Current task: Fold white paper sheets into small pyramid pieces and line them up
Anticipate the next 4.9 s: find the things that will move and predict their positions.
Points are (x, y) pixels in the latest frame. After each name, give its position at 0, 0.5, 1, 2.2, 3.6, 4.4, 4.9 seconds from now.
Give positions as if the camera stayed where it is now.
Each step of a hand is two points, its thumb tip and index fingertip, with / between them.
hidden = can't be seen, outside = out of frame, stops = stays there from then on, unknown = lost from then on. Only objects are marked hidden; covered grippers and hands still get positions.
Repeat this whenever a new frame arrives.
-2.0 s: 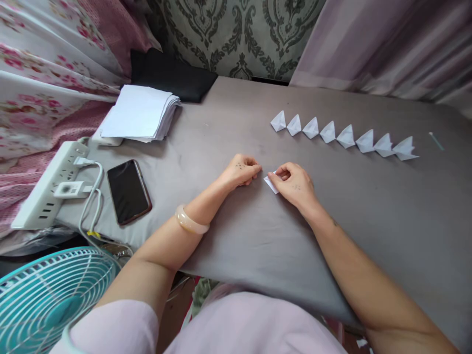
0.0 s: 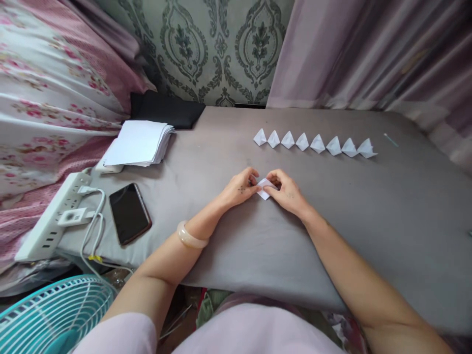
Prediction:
white paper origami piece: (264, 189) (273, 177) (274, 175) (266, 179) (264, 181) (264, 180) (261, 179)
left hand: (261, 188)/(260, 181) (273, 180)/(263, 183) (271, 179)/(264, 180) (260, 182)/(260, 184) (257, 180)/(254, 184) (259, 181)/(254, 186) (252, 179)/(250, 186)
right hand: (265, 187)/(266, 179) (276, 171)/(272, 173) (271, 178)/(270, 175) (274, 182)/(268, 184) (270, 185)/(275, 188) (272, 183)/(267, 181) (274, 188)/(259, 183)

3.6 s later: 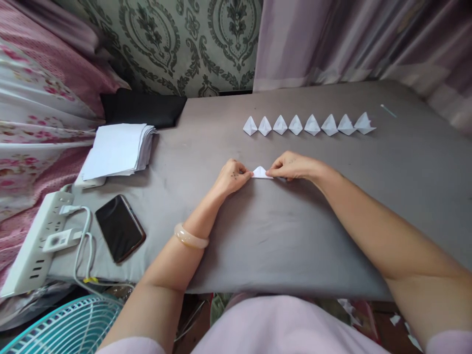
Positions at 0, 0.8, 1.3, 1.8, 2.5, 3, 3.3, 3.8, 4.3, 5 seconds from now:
white paper origami piece: (260, 173) (259, 172) (255, 172) (258, 172) (260, 172) (264, 168) (269, 174) (271, 176) (262, 164) (262, 162)
left hand: (252, 173)/(249, 178) (254, 175)/(249, 180) (246, 174)/(245, 181) (251, 175)/(247, 180) (250, 176)/(252, 175) (260, 174)/(258, 167) (273, 183)/(268, 181) (279, 186)/(268, 187) (267, 168)/(260, 172) (261, 168)/(258, 166)
right hand: (266, 177)/(271, 179) (267, 174)/(262, 173) (270, 180)/(254, 177) (272, 177)/(258, 176) (268, 176)/(263, 169) (269, 169)/(267, 168) (272, 170)/(272, 170) (277, 162)/(276, 171) (268, 170)/(264, 175) (273, 171)/(268, 156)

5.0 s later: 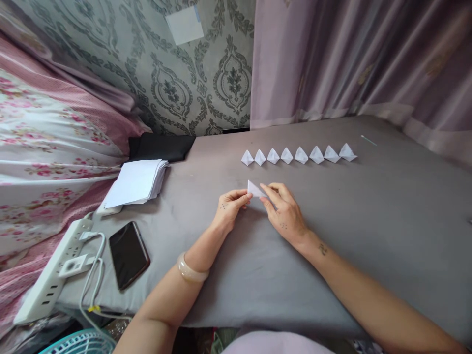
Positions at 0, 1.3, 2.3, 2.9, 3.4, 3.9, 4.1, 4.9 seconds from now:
white paper origami piece: (254, 190) (264, 200) (261, 207) (258, 195) (258, 198) (258, 201) (257, 199) (261, 205)
left hand: (253, 195)/(252, 193) (257, 199)/(265, 199) (263, 211)/(261, 212) (261, 202)/(252, 190) (260, 204)/(259, 197) (259, 199)/(255, 200) (257, 198)/(253, 199) (263, 208)/(259, 208)
right hand: (263, 198)/(259, 184) (268, 198)/(268, 205) (265, 202)/(268, 212) (261, 198)/(266, 197) (260, 200)/(263, 190) (262, 198)/(257, 202) (265, 191)/(258, 198) (263, 200)/(261, 204)

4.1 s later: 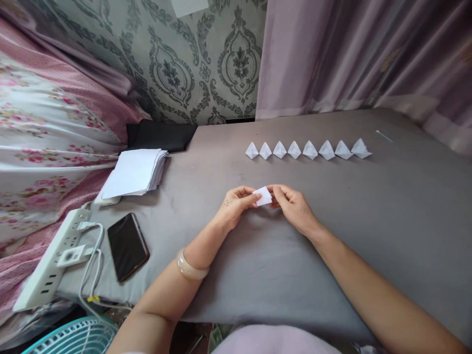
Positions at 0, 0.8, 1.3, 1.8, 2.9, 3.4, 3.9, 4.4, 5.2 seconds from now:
left hand: (263, 196)/(257, 196) (268, 206)/(264, 206) (263, 198)/(259, 199) (266, 201)/(262, 199) (257, 203)/(260, 200) (258, 197)/(258, 201) (256, 196)/(256, 198) (261, 192)/(256, 199) (261, 194)/(257, 199)
right hand: (271, 189)/(263, 195) (269, 198)/(266, 202) (266, 193)/(263, 198) (264, 196)/(263, 200) (268, 201)/(260, 200) (267, 199)/(263, 200) (264, 195)/(266, 199) (263, 196)/(269, 199) (268, 198)/(270, 201)

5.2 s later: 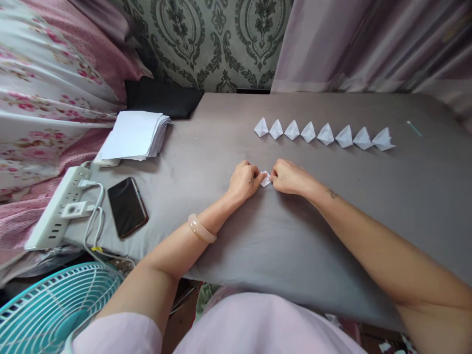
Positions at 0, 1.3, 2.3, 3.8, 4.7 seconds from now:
white paper origami piece: (265, 179) (265, 177) (267, 173) (264, 168) (264, 174)
left hand: (265, 175)/(260, 179) (259, 177)/(259, 176) (264, 170)/(263, 164) (265, 171)/(256, 167) (262, 178)/(261, 182)
right hand: (271, 179)/(274, 183) (271, 179)/(270, 175) (270, 172)/(270, 184) (268, 169)/(265, 173) (268, 179)/(264, 180)

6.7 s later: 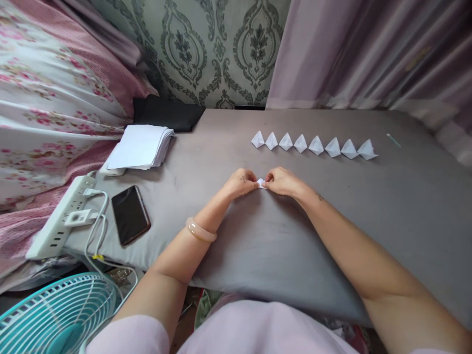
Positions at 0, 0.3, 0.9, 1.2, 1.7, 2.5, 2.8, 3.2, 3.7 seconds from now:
left hand: (259, 185)/(257, 185) (258, 187)/(256, 185) (268, 188)/(263, 191) (262, 187)/(257, 190) (268, 181)/(259, 195) (260, 189)/(263, 182) (254, 194)/(259, 182) (256, 189)/(259, 183) (258, 185)/(260, 185)
right hand: (262, 185)/(266, 186) (264, 185)/(266, 184) (265, 185)/(270, 184) (262, 181)/(264, 197) (265, 179)/(267, 195) (265, 191)/(259, 185) stops

